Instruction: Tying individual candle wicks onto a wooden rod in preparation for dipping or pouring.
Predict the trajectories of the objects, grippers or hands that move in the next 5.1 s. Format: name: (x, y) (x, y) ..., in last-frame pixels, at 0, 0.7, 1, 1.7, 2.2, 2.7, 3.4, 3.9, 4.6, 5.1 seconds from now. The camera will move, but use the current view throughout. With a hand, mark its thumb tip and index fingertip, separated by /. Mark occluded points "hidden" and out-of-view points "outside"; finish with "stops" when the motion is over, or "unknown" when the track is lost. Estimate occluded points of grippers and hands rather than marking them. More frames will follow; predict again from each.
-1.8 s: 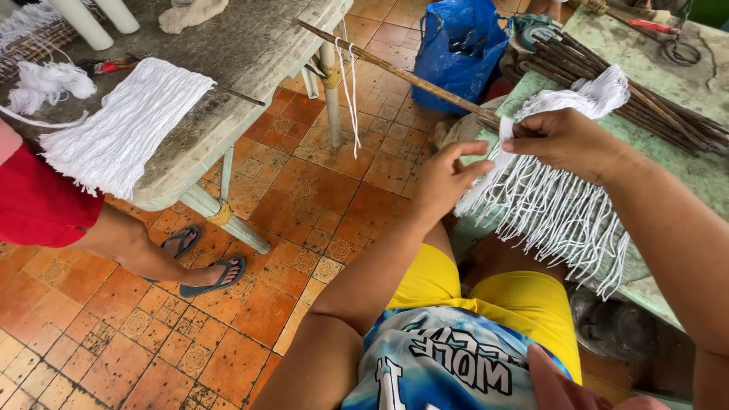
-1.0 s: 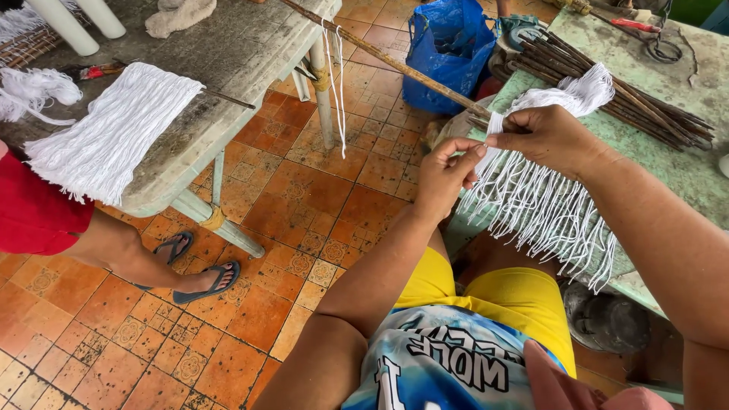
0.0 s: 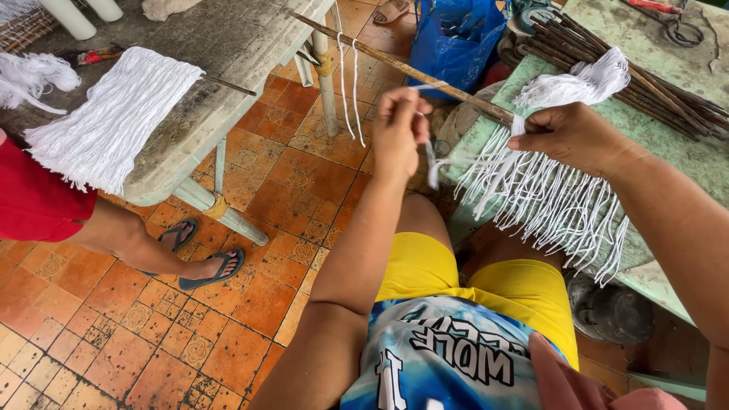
wooden rod: (412, 72) (419, 81) (425, 75) (431, 61) (426, 67) (435, 62) (449, 55) (454, 59) (441, 73) (459, 64)
bunch of white wicks: (505, 163) (515, 168) (523, 163) (520, 160) (524, 168) (538, 163) (517, 149) (527, 159) (544, 165) (552, 157)
white wick string: (427, 137) (373, 86) (379, 105) (384, 84) hidden hidden hidden hidden hidden hidden
white wick string: hidden hidden hidden hidden (402, 119) (407, 105) hidden hidden hidden hidden
white wick string: hidden hidden hidden hidden hidden hidden hidden (512, 120) (415, 109) (435, 104)
left hand: (413, 95)/(417, 95) (375, 101)/(379, 100) (380, 174)/(383, 168) (513, 138)/(514, 136) (381, 66)/(388, 66) (407, 193)/(415, 197) (522, 148)/(516, 138) (502, 129)/(504, 129) (410, 140)/(414, 136) (487, 175)/(486, 179)
right hand: (511, 146)/(536, 154) (523, 153)/(546, 161) (529, 145)/(549, 155) (526, 139)/(559, 149) (535, 149)/(562, 158) (542, 140)/(566, 153) (526, 137)/(550, 149) (528, 138)/(555, 151) (551, 149)/(578, 161) (563, 140)/(593, 148)

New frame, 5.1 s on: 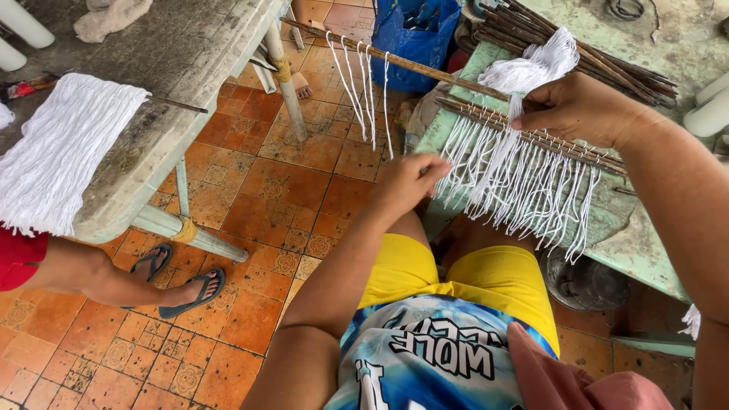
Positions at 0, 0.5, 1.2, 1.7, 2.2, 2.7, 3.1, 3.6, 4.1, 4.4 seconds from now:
wooden rod: (404, 63) (410, 37) (425, 37) (436, 43) (436, 53) (414, 29) (420, 62) (418, 45) (421, 34) (406, 27)
bunch of white wicks: (506, 146) (519, 135) (535, 127) (558, 124) (548, 126) (524, 122) (516, 132) (526, 129) (534, 121) (520, 118)
white wick string: (386, 105) (390, 88) hidden hidden hidden hidden hidden hidden hidden hidden
white wick string: hidden hidden (418, 82) (424, 89) (421, 102) (415, 82) (394, 101) hidden hidden hidden
white wick string: hidden hidden hidden hidden hidden hidden (494, 86) (413, 74) (425, 99) (422, 78)
left hand: (446, 170)/(446, 174) (496, 105)/(497, 101) (415, 118)/(418, 116) (395, 95)/(401, 51) (385, 78)/(397, 32) (507, 118)/(507, 97) (476, 91)/(479, 95) (404, 77)/(406, 82) (425, 178)/(428, 176) (478, 152)/(478, 146)
right hand: (514, 128)/(542, 133) (526, 114)/(562, 113) (544, 109)/(572, 109) (561, 108)/(602, 102) (556, 112)/(588, 112) (530, 103)/(561, 109) (519, 118)/(549, 122) (532, 115)/(569, 110) (538, 105)/(572, 104) (522, 101)/(551, 106)

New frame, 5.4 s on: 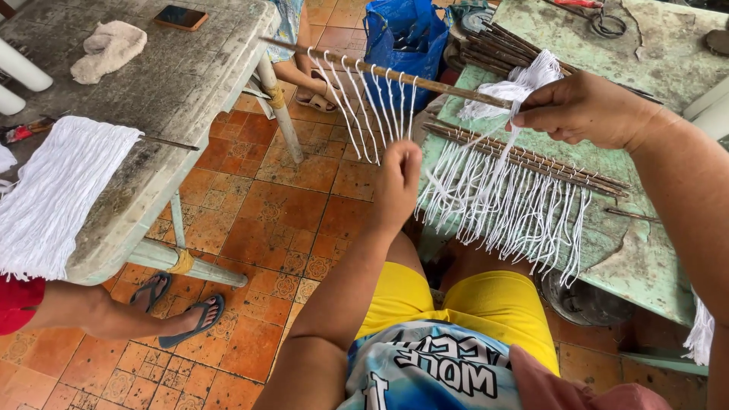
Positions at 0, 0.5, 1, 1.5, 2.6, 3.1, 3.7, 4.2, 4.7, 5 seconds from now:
wooden rod: (393, 75) (394, 48) (378, 49) (366, 53) (367, 46) (333, 54) (345, 66) (371, 55) (357, 55) (360, 42)
bunch of white wicks: (508, 146) (501, 129) (487, 134) (484, 141) (493, 136) (470, 135) (474, 151) (472, 145) (481, 147) (486, 140)
white wick string: (411, 120) (417, 107) (404, 107) (396, 117) hidden hidden hidden hidden hidden hidden
white wick string: hidden hidden hidden hidden (407, 111) (387, 100) hidden hidden hidden hidden
white wick string: hidden hidden hidden hidden hidden hidden (457, 100) (463, 98) (412, 85) (410, 82)
left hand: (419, 154)/(422, 156) (422, 233)/(426, 225) (392, 140)/(391, 120) (469, 131)/(471, 129) (405, 177)/(410, 170) (427, 163)/(430, 148) (441, 108)/(441, 106) (462, 115)/(458, 108) (410, 90)/(406, 88) (400, 106)/(402, 91)
right hand: (520, 125)/(517, 132) (513, 114)/(529, 124) (492, 117)/(519, 125) (486, 122)/(518, 125) (499, 114)/(528, 118) (473, 111)/(485, 126) (476, 121)/(512, 133) (477, 112)/(517, 125) (482, 125)/(507, 135) (490, 119)/(521, 131)

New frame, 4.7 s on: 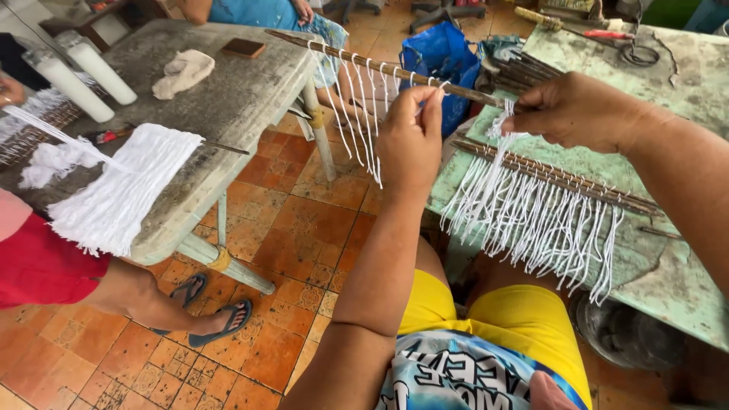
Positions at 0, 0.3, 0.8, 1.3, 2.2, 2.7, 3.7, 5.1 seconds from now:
wooden rod: (393, 71) (396, 61) (406, 41) (382, 28) (399, 24) (396, 18) (383, 30) (385, 32)
bunch of white wicks: (501, 150) (506, 145) (515, 129) (497, 123) (493, 123) (494, 126) (493, 109) (490, 122)
white wick string: (439, 93) (437, 92) (449, 109) (434, 93) hidden hidden hidden hidden
left hand: (437, 97)/(433, 96) (428, 111)/(431, 100) (407, 235)/(399, 248) (501, 119)/(495, 102) (493, 132)/(486, 126) (494, 121)/(494, 113) (474, 116)/(483, 108) (462, 113)/(471, 111)
right hand: (501, 130)/(525, 140) (509, 126)/(538, 136) (526, 95)/(525, 106) (508, 104)/(526, 113) (496, 111)/(529, 113) (500, 110)/(532, 110) (505, 106)/(515, 103) (491, 117)/(514, 119)

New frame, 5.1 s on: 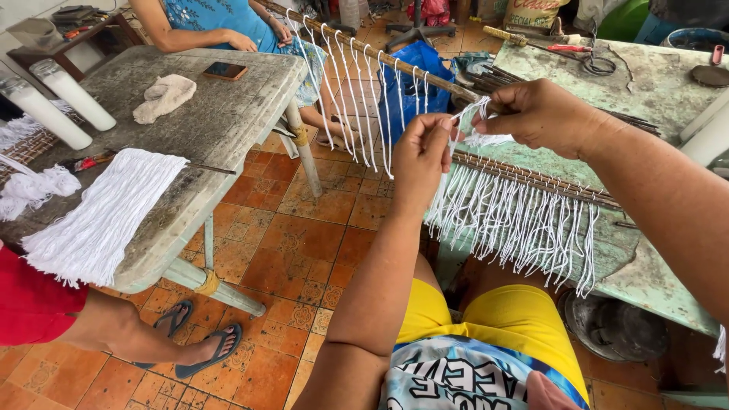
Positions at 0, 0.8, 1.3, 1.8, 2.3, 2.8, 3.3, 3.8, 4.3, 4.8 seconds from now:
wooden rod: (370, 51) (383, 49) (370, 58) (363, 73) (369, 59) (378, 25) (380, 36) (400, 47) (338, 54) (345, 45)
bunch of white wicks: (473, 131) (470, 126) (469, 144) (464, 152) (468, 139) (480, 110) (473, 111) (473, 131) (460, 141) (469, 137)
white wick string: hidden hidden (433, 133) (441, 110) (416, 131) (430, 101) hidden hidden hidden hidden
left hand: (446, 124)/(454, 122) (466, 128)/(470, 135) (431, 116)/(437, 100) (442, 107)/(435, 105) (408, 129)/(412, 116) (428, 237)/(431, 242) (476, 115)/(465, 104) (456, 113)/(458, 84) (431, 117)/(433, 118) (418, 122)/(409, 96)
right hand: (473, 127)/(494, 127) (472, 119)/(502, 120) (470, 121)/(485, 126) (463, 128)/(487, 138) (470, 118)/(492, 127) (497, 81)/(484, 85) (482, 97)/(502, 103) (477, 106)/(500, 106) (454, 120)/(490, 118) (467, 111)/(499, 111)

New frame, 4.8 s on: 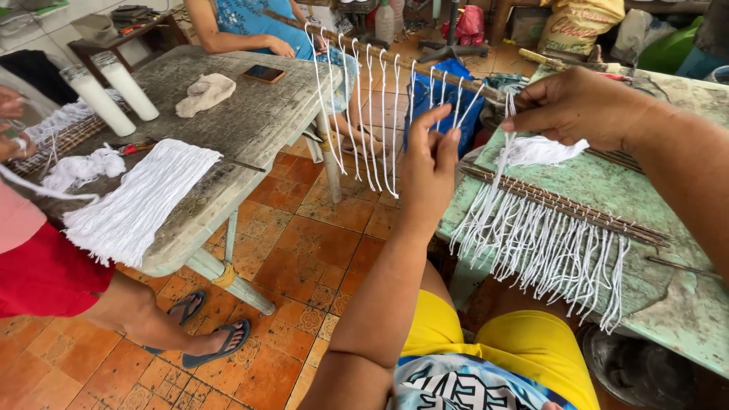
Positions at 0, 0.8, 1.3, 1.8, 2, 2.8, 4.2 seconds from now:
wooden rod: (390, 57) (386, 50) (380, 75) (392, 73) (376, 94) (374, 70) (370, 110)
white wick string: (465, 114) (474, 98) hidden hidden hidden hidden hidden
white wick string: hidden hidden (471, 147) (487, 144) (475, 164) (466, 153) hidden
left hand: (454, 134)/(447, 110) (496, 129)/(491, 106) (467, 126)/(471, 127) (471, 198)/(484, 199) (452, 240)/(460, 244) (328, 248)/(343, 224) (452, 164)/(462, 132)
right hand: (504, 128)/(536, 131) (507, 112)/(515, 126) (506, 131)/(512, 140) (525, 98)/(519, 99) (513, 120)/(505, 112) (508, 109)/(490, 87) (486, 135)/(484, 144)

